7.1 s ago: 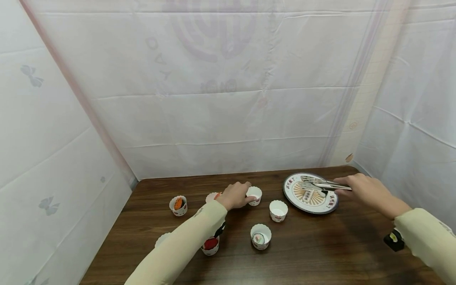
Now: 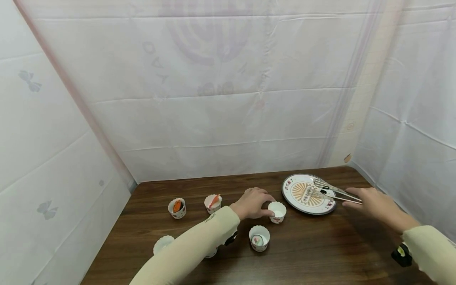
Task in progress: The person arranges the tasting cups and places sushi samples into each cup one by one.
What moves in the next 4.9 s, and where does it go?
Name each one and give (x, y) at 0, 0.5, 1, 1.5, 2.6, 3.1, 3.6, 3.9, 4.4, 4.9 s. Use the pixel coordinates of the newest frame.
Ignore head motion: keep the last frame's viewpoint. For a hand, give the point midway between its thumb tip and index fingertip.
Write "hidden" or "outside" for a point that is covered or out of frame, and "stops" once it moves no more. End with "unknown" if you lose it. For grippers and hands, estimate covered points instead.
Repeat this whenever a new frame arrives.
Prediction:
metal serving tongs: (336, 193) (341, 195) (342, 196) (342, 196) (343, 195) (341, 194) (336, 194) (328, 197) (318, 201) (308, 205)
seaweed-wrapped sushi roll: (323, 191) (323, 191) (323, 191) (323, 191) (324, 190) (321, 189) (315, 188) (307, 191) (296, 196) (284, 201)
right hand: (340, 198) (346, 200) (347, 201) (347, 201) (348, 200) (346, 199) (341, 199) (334, 201) (322, 205) (313, 209)

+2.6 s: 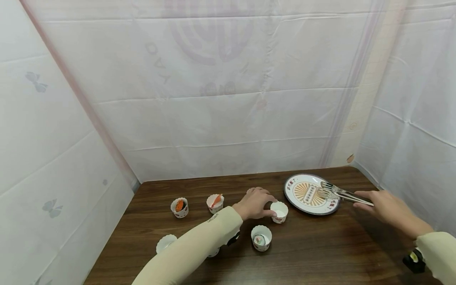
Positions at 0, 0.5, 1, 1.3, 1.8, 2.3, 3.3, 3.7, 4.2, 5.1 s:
metal serving tongs: (346, 195) (344, 194) (338, 195) (331, 197) (321, 201) (310, 205) (306, 206) (306, 205) (307, 205) (326, 201)
seaweed-wrapped sushi roll: (326, 190) (324, 189) (318, 189) (309, 191) (298, 196) (287, 201) (283, 203) (280, 207) (277, 210) (277, 210)
right hand: (351, 200) (349, 199) (344, 200) (337, 201) (325, 205) (315, 209) (310, 211) (309, 211) (312, 210) (331, 207)

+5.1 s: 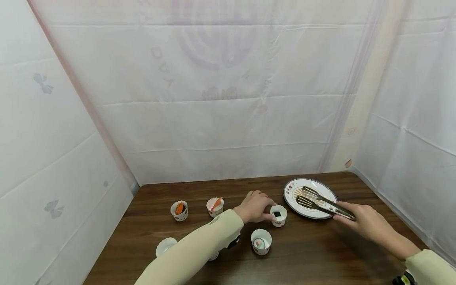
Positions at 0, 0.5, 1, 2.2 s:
metal serving tongs: (325, 205) (338, 207) (342, 210) hidden
right hand: (330, 211) (341, 214) (344, 216) unknown

